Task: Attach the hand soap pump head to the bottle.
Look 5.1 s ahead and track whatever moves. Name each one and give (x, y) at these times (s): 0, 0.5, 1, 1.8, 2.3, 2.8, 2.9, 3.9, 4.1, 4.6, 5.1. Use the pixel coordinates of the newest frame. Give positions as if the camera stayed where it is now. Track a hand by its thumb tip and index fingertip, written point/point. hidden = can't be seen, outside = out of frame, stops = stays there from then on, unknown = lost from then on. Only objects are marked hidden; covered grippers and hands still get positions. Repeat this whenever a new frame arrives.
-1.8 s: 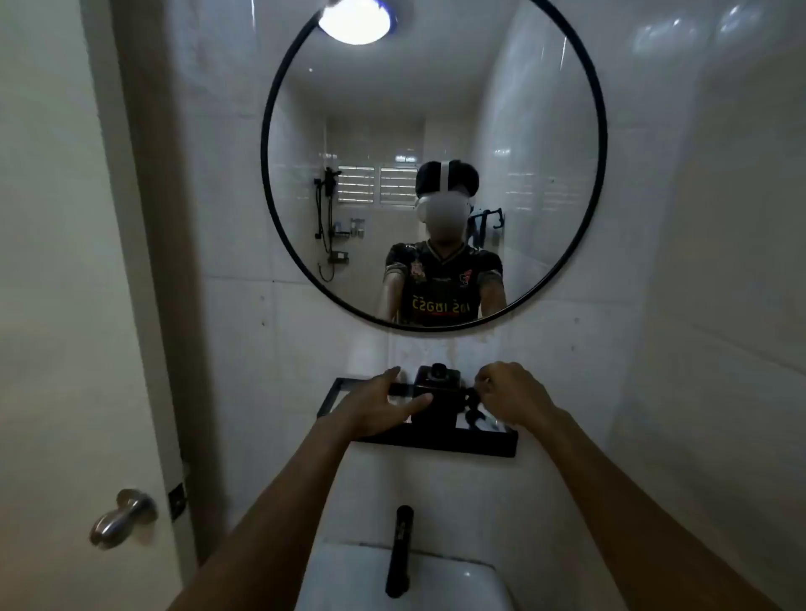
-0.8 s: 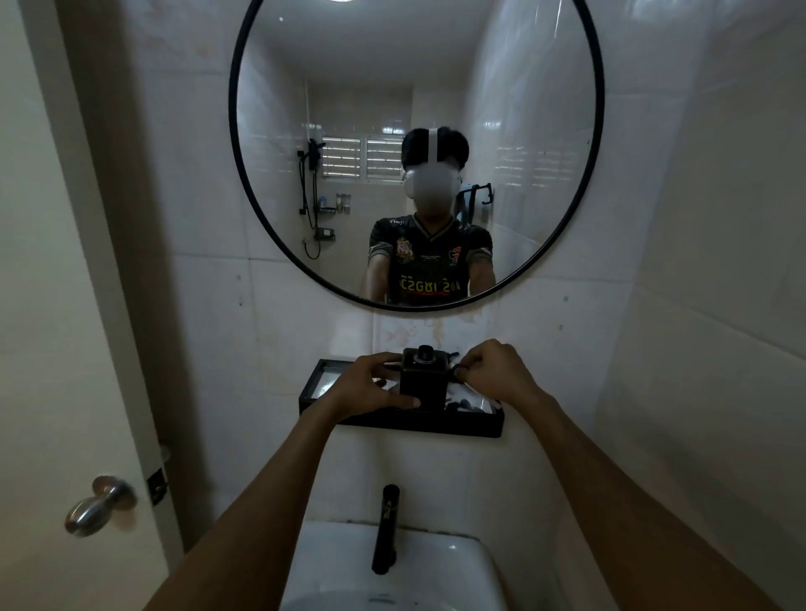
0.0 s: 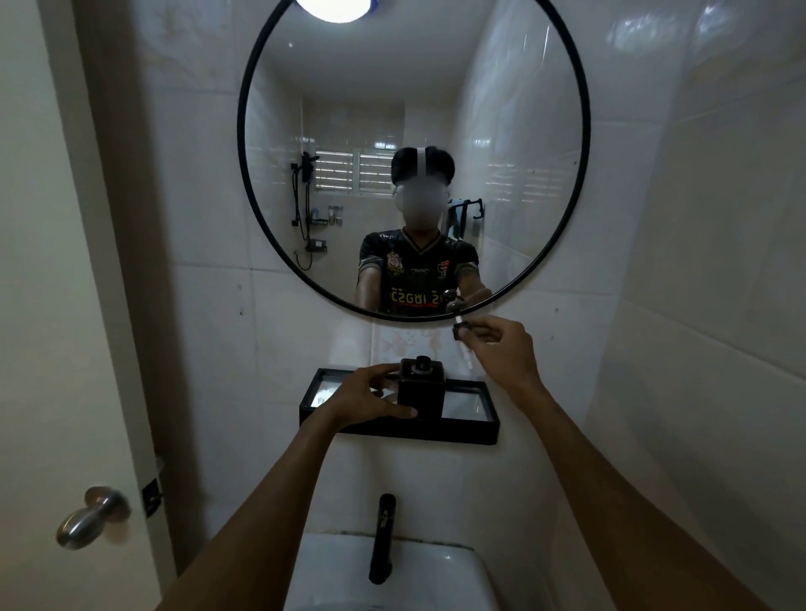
black soap pump head with white tube: (457, 320) (442, 302) (427, 318) (426, 332) (425, 345) stops
right hand: (461, 330)/(462, 323) (446, 315)/(445, 301) (431, 335)/(429, 319) (431, 346)/(426, 331) (429, 361)/(423, 346) (431, 360)/(427, 350) stops

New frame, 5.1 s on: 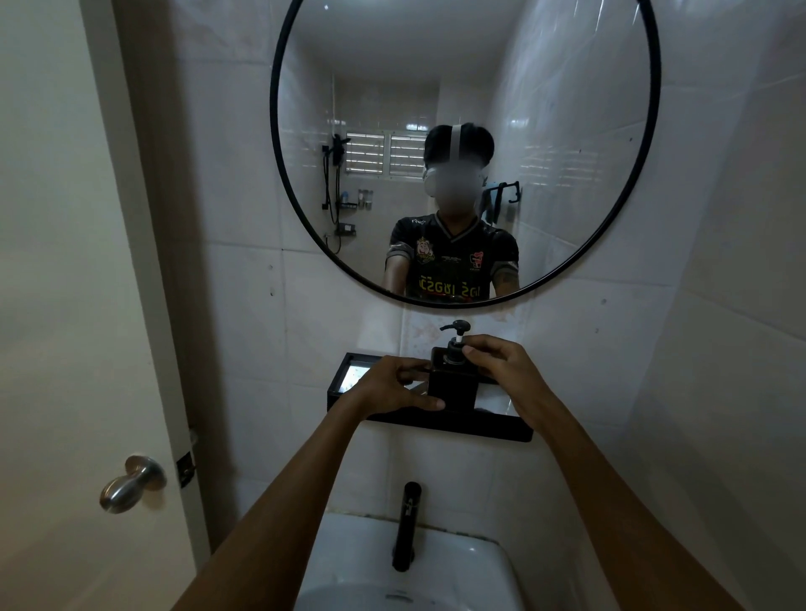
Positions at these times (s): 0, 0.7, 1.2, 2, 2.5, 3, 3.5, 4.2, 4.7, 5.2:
right hand: (466, 350)/(456, 342) (465, 350)/(457, 339) (463, 350)/(453, 339) (461, 350)/(452, 340) (459, 352)/(455, 347) (458, 351)/(457, 348) (461, 348)/(456, 340) (455, 349)/(454, 345) stops

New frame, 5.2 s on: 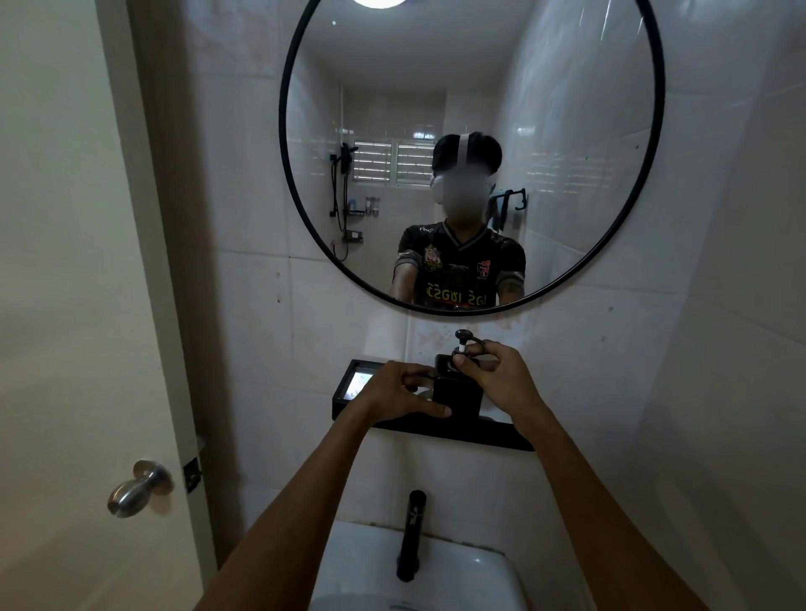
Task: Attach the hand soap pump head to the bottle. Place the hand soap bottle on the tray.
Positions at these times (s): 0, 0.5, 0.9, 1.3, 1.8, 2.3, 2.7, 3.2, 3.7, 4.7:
left hand: (446, 414)/(442, 379) (450, 414)/(442, 382) (450, 414)/(444, 377) (428, 402)/(430, 375) (442, 407)/(440, 372) (438, 409)/(437, 354) (435, 409)/(444, 359) (435, 411)/(440, 379) stops
right hand: (454, 356)/(461, 354) (454, 356)/(461, 351) (456, 356)/(458, 350) (489, 371)/(476, 353) (475, 380)/(469, 350) (474, 388)/(470, 355) (479, 387)/(473, 360) (466, 337)/(453, 324) (460, 337)/(445, 336) (467, 338)/(452, 339)

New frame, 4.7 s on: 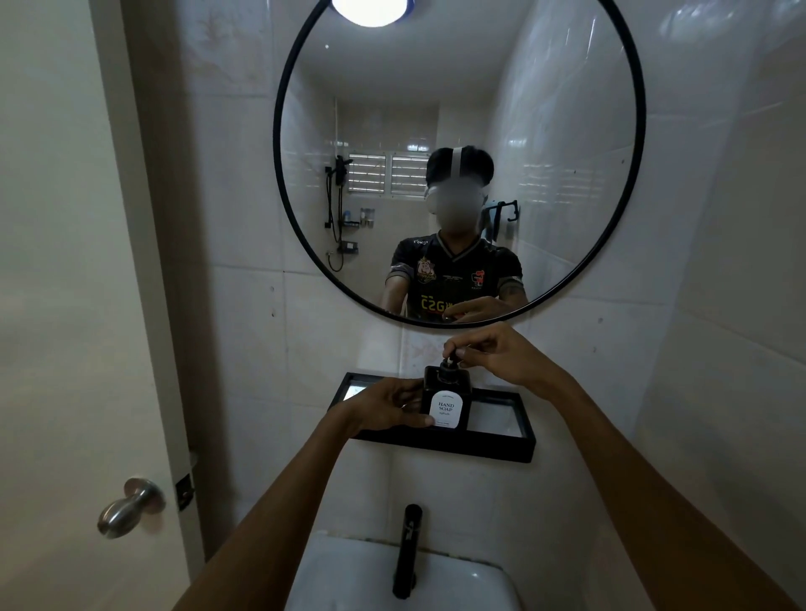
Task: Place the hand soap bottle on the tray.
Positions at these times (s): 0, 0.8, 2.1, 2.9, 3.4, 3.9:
black square hand soap bottle: (446, 398) (447, 397) (504, 404) stops
black soap pump head with white tube: (451, 357) (451, 352) (509, 358) stops
left hand: (427, 425)/(434, 388) (429, 423)/(434, 377) (485, 420)/(485, 385) (451, 399)/(437, 366) (405, 403)/(388, 376) (396, 420)/(377, 379)
right hand: (460, 351)/(445, 352) (479, 383)/(473, 358) (519, 415)/(512, 379) (535, 377)/(535, 360) (499, 410)/(533, 416) (473, 419)/(521, 403)

